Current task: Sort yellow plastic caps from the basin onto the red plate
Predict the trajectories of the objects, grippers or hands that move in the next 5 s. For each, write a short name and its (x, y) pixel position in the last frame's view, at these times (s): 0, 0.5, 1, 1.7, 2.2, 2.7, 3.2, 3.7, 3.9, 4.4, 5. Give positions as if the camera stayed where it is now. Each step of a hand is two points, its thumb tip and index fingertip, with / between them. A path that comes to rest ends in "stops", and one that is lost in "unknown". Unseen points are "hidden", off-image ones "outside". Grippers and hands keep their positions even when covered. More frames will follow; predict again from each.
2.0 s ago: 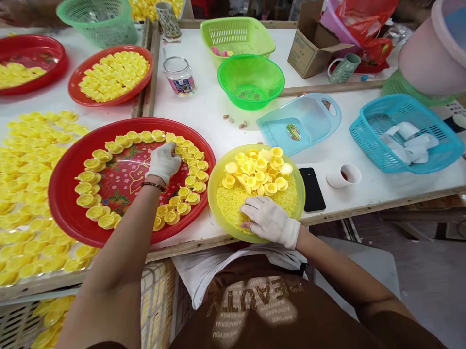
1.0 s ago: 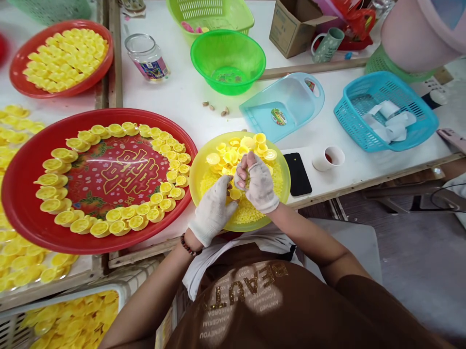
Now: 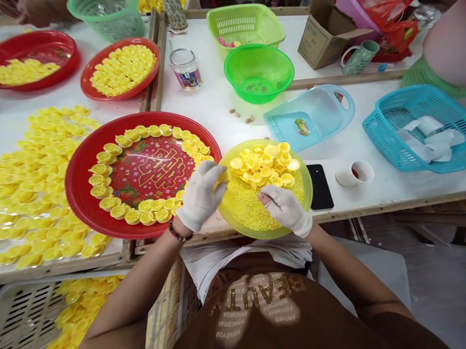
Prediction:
yellow plastic cap: (223, 177) (176, 141) (181, 143) (181, 143) (181, 143) (181, 143) (181, 143) hidden hidden hidden hidden
yellow plastic cap: hidden hidden hidden (258, 196) (259, 195) (254, 190) (254, 196) (160, 146) (163, 140) (171, 141) hidden
left hand: (223, 179)/(226, 172) (176, 148)/(176, 136) (237, 168)/(239, 168) (256, 196)/(259, 194) (252, 193)/(257, 190) (247, 189)/(250, 187) (258, 201)/(256, 191) (163, 147)/(160, 142) (166, 143)/(164, 138) (172, 138)/(173, 137) (178, 139)/(177, 140)
right hand: (259, 197)/(265, 206) (250, 212)/(251, 209) (241, 206)/(253, 212) (280, 159)/(270, 179) (283, 161)/(278, 177) (267, 192)/(260, 188) (257, 201)/(252, 190) (262, 207)/(255, 198) stops

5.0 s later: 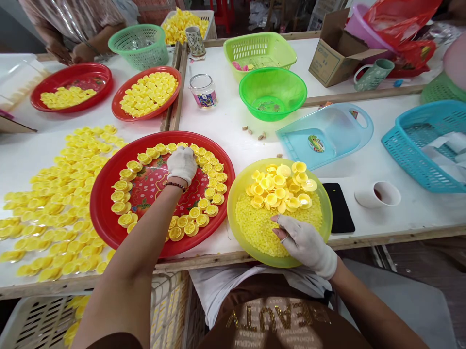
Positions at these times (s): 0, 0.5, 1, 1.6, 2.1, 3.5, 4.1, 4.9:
left hand: (194, 156)/(193, 157) (204, 148)/(210, 148) (195, 159)/(194, 161) (222, 223)/(225, 210) (205, 242)/(215, 237) (262, 200)/(253, 201) (265, 224)/(267, 217) (270, 228)/(269, 218)
right hand: (278, 230)/(270, 222) (278, 231)/(271, 222) (278, 230)/(271, 220) (278, 232)/(271, 226) (277, 232)/(269, 229) (275, 202)/(281, 216) (291, 180)/(283, 196) (298, 180)/(292, 198)

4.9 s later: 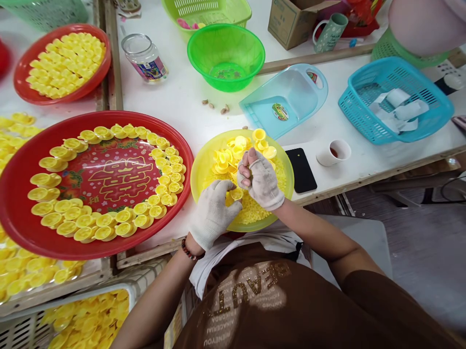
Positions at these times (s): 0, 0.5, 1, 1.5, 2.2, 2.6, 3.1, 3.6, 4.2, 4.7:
yellow plastic cap: (237, 194) (234, 194) (131, 148) hidden hidden hidden hidden hidden hidden hidden
yellow plastic cap: hidden hidden hidden hidden (243, 194) (241, 194) (237, 191) (235, 192) (232, 192) (160, 163)
left hand: (236, 200)/(234, 191) (237, 200)/(235, 190) (135, 149)/(132, 143) (188, 156)/(192, 153) (234, 193)/(238, 199) (235, 200)/(241, 193) (237, 196)/(236, 185) (232, 197)/(233, 188) (230, 196)/(230, 189) (165, 167)/(160, 157)
right hand: (250, 145)/(249, 166) (244, 172)/(246, 182) (249, 189)/(250, 192) (233, 218)/(240, 211) (253, 149)/(248, 169) (252, 151)/(248, 171) (238, 189)/(242, 187) (238, 186)/(243, 190) (235, 192)/(240, 187) (246, 189)/(240, 187)

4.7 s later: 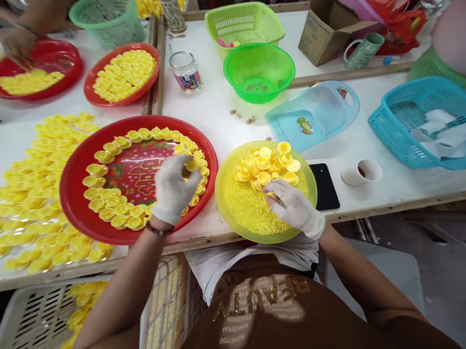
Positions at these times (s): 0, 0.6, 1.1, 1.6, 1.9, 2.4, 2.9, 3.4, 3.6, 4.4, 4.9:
large red plate with gold pattern: (139, 180) (139, 180) (134, 182) (133, 195) (139, 198) (142, 201) (144, 198) stops
yellow plastic cap: (192, 165) (174, 142) hidden hidden hidden hidden hidden hidden hidden hidden hidden
yellow plastic cap: hidden hidden hidden hidden hidden hidden hidden (261, 202) (261, 203) (257, 201) (224, 183)
left hand: (196, 169)/(193, 160) (177, 144)/(177, 139) (221, 154)/(213, 145) (220, 193)/(224, 178) (213, 224)/(225, 208) (216, 244)/(221, 235) (247, 176)/(241, 169) (260, 208)/(258, 200) (261, 208)/(259, 200) (259, 206)/(253, 200) (226, 189)/(219, 182)
right hand: (269, 199)/(263, 196) (267, 199)/(262, 196) (258, 214)/(256, 215) (256, 211)/(253, 211) (254, 213)/(252, 211) (247, 225)/(251, 216) (265, 179)/(269, 193) (278, 161)/(270, 179) (280, 163)/(273, 182) (270, 199)/(266, 194) (271, 199)/(267, 198)

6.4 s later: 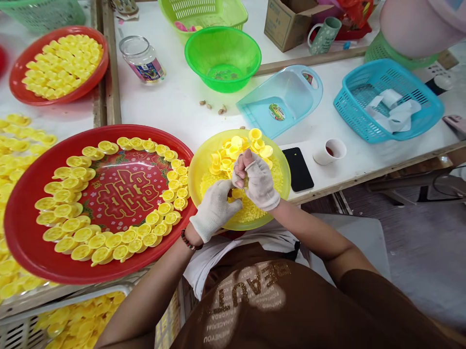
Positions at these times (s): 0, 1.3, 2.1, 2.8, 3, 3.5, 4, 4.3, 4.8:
yellow plastic cap: (237, 193) (228, 191) (178, 163) hidden hidden hidden hidden hidden hidden
yellow plastic cap: hidden hidden hidden (233, 185) (240, 190) (234, 185) (153, 162) (152, 159) (157, 159)
left hand: (235, 199)/(235, 196) (225, 196)/(224, 190) (182, 165)/(185, 158) (235, 185)/(231, 181) (242, 187)/(238, 190) (233, 179)/(231, 184) (152, 162)/(154, 166) (148, 158)/(145, 169) (224, 166)/(221, 165)
right hand: (248, 147)/(244, 170) (235, 186)/(236, 188) (225, 220)/(232, 210) (252, 145)/(248, 166) (252, 145)/(244, 163) (246, 164)/(251, 177) (237, 194)/(239, 197) (228, 220)/(233, 210) (236, 176)/(241, 189)

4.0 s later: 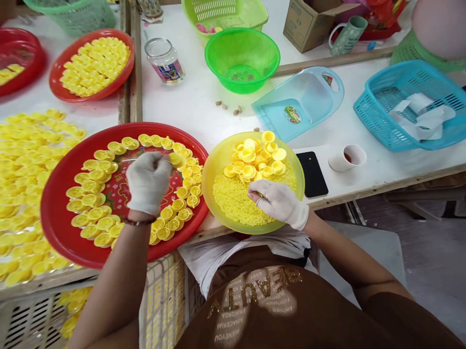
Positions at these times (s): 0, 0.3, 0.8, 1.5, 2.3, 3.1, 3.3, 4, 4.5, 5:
yellow plastic cap: hidden hidden hidden (250, 193) (249, 193) (176, 165) (157, 155) (170, 153) stops
left hand: (171, 159)/(172, 164) (166, 155)/(163, 165) (238, 167)/(235, 166) (248, 197)/(244, 180) (245, 200)/(245, 193) (184, 169)/(176, 164) (164, 157)/(156, 155) (232, 175)/(230, 175) (250, 195)/(247, 186) (251, 197)/(247, 186)
right hand: (251, 195)/(252, 198) (240, 220)/(245, 211) (251, 177)/(255, 191) (262, 155)/(257, 169) (266, 163)/(260, 175) (253, 196)/(250, 194) (250, 204)/(250, 203) (251, 179)/(260, 194) (274, 145)/(264, 168) (282, 146)/(274, 169)

